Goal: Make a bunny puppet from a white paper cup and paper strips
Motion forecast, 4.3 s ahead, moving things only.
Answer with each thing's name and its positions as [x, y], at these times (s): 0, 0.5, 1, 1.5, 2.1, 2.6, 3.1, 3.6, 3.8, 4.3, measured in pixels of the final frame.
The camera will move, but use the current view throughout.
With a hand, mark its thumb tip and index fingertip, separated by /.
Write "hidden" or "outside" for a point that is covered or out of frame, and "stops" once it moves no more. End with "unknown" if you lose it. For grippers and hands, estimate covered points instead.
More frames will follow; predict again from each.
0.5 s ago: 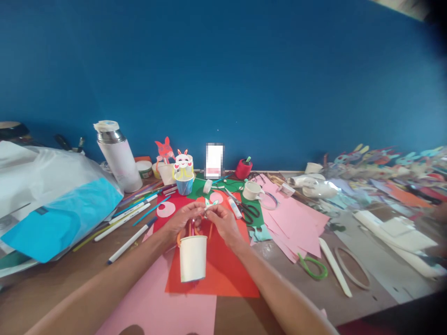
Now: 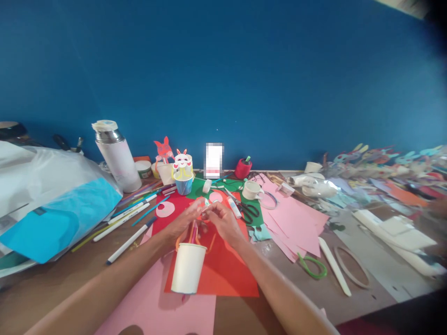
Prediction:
white paper cup with orange and pink straws: [188, 268] [190, 271] [187, 271] [186, 272] [194, 249] [193, 248] [194, 249] [193, 248] [191, 250] [189, 251]
left hand: [202, 209]/[206, 199] [205, 213]/[206, 198] [205, 210]/[205, 198] [205, 210]/[208, 201] [206, 214]/[207, 217] [208, 217]/[208, 219] [208, 217]/[208, 220] [207, 216]/[206, 218] [207, 218]/[203, 222] [209, 221]/[208, 221]
right hand: [208, 211]/[206, 213] [205, 217]/[200, 217] [203, 219]/[198, 219] [201, 221]/[198, 222] [214, 209]/[212, 211] [220, 203]/[218, 204] [220, 204]/[216, 200] [219, 208]/[213, 204] [218, 209]/[212, 205] [217, 215]/[210, 204]

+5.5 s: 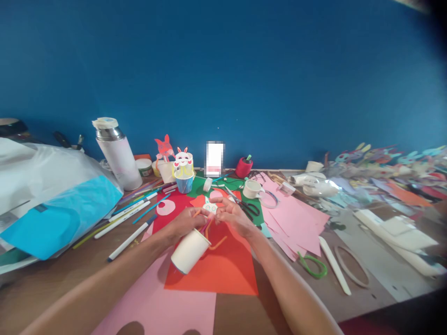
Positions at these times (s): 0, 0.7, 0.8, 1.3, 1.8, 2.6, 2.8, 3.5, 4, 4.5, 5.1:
white paper cup with orange and pink straws: [190, 251] [193, 254] [193, 254] [193, 256] [192, 252] [191, 250] [192, 260] [186, 271] [178, 272] [180, 273] [193, 258]
left hand: [207, 222]/[211, 216] [212, 222]/[209, 212] [212, 222]/[209, 213] [212, 224]/[210, 220] [211, 222]/[212, 217] [208, 217]/[211, 212] [209, 222]/[213, 219] [206, 231]/[211, 230] [202, 230]/[209, 237] [204, 230]/[211, 241] [209, 217]/[207, 223]
right hand: [218, 217]/[211, 202] [218, 219]/[211, 204] [218, 220]/[211, 205] [219, 222]/[209, 206] [219, 219]/[211, 205] [216, 209]/[220, 210] [216, 212]/[218, 212] [215, 225]/[207, 218] [212, 228]/[207, 228] [211, 230]/[206, 227] [218, 215]/[207, 206]

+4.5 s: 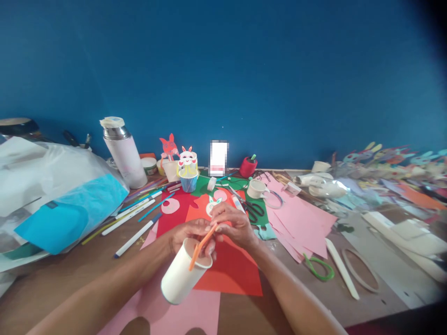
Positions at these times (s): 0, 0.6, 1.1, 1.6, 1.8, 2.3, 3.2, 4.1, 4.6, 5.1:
white paper cup with orange and pink straws: [185, 272] [198, 257] [194, 246] [197, 249] [198, 248] [189, 231] [194, 231] [200, 248] stops
white paper bunny face with green ears: [213, 207] [213, 207] [213, 207] [213, 207] [213, 207] [214, 209] [222, 196] [215, 200] stops
left hand: [209, 230]/[216, 240] [214, 216]/[211, 222] [215, 211]/[211, 222] [215, 215]/[213, 221] [215, 215]/[213, 220] [201, 198]/[202, 201] [200, 199]/[202, 203] [206, 211]/[204, 218] [206, 212]/[209, 217] [206, 212]/[211, 218]
right hand: [216, 229]/[210, 226] [223, 214]/[211, 206] [217, 211]/[216, 214] [218, 211]/[218, 215] [218, 210]/[217, 215] [225, 203]/[221, 206] [229, 198]/[231, 201] [223, 202]/[225, 204] stops

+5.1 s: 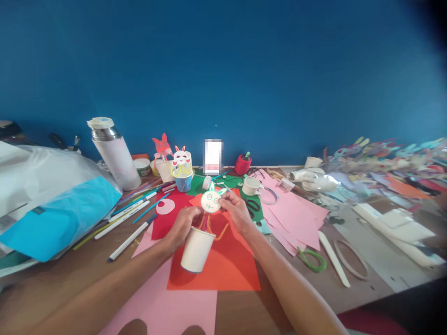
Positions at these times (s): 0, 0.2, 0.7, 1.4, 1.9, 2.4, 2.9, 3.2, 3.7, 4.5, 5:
white paper cup with orange and pink straws: [197, 249] [197, 249] [197, 251] [198, 249] [200, 249] [202, 250] [202, 247] stops
right hand: [219, 200]/[221, 202] [219, 201]/[220, 202] [218, 202]/[220, 203] [218, 199]/[215, 206] [212, 205]/[216, 213] [212, 205]/[217, 213] [213, 203]/[211, 208] [209, 208]/[208, 208] stops

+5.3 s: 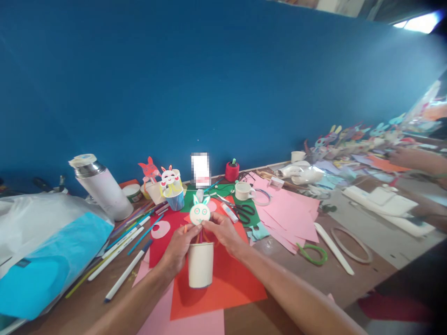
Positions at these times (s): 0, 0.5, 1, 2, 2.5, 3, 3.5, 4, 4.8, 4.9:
white paper cup with orange and pink straws: [200, 264] [199, 265] [200, 265] [201, 263] [200, 264] [196, 265] [194, 261] [190, 248] [195, 251] [196, 251]
white paper bunny face with green ears: [200, 213] [200, 213] [200, 214] [201, 212] [200, 214] [198, 213] [193, 209] [183, 204] [191, 206] [191, 206]
left hand: [203, 226]/[201, 232] [204, 226]/[202, 231] [204, 230]/[202, 229] [202, 225]/[195, 232] [202, 226]/[200, 230] [199, 225]/[196, 231] [194, 223]/[194, 226] [186, 216]/[185, 220] [193, 220]/[195, 219] [193, 220]/[194, 219]
right hand: [204, 222]/[202, 223] [204, 222]/[199, 222] [204, 223]/[199, 221] [204, 221]/[202, 221] [205, 223]/[202, 224] [203, 222]/[202, 229] [215, 208]/[200, 219] [205, 221]/[205, 221] stops

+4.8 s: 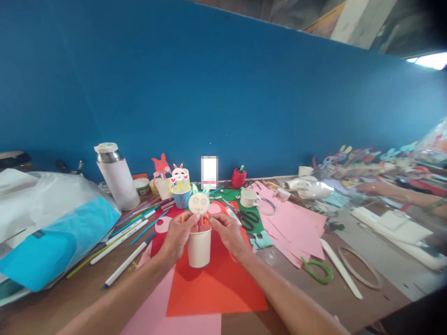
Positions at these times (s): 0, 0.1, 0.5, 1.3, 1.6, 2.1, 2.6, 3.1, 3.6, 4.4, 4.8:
right hand: [212, 220]/[208, 221] [211, 220]/[208, 221] [210, 220]/[213, 223] [211, 221]/[213, 224] [210, 221]/[212, 225] [211, 221]/[212, 225] [212, 220]/[212, 224] [212, 220]/[212, 225] [215, 217]/[213, 224] [219, 215]/[215, 220] [220, 214]/[216, 221]

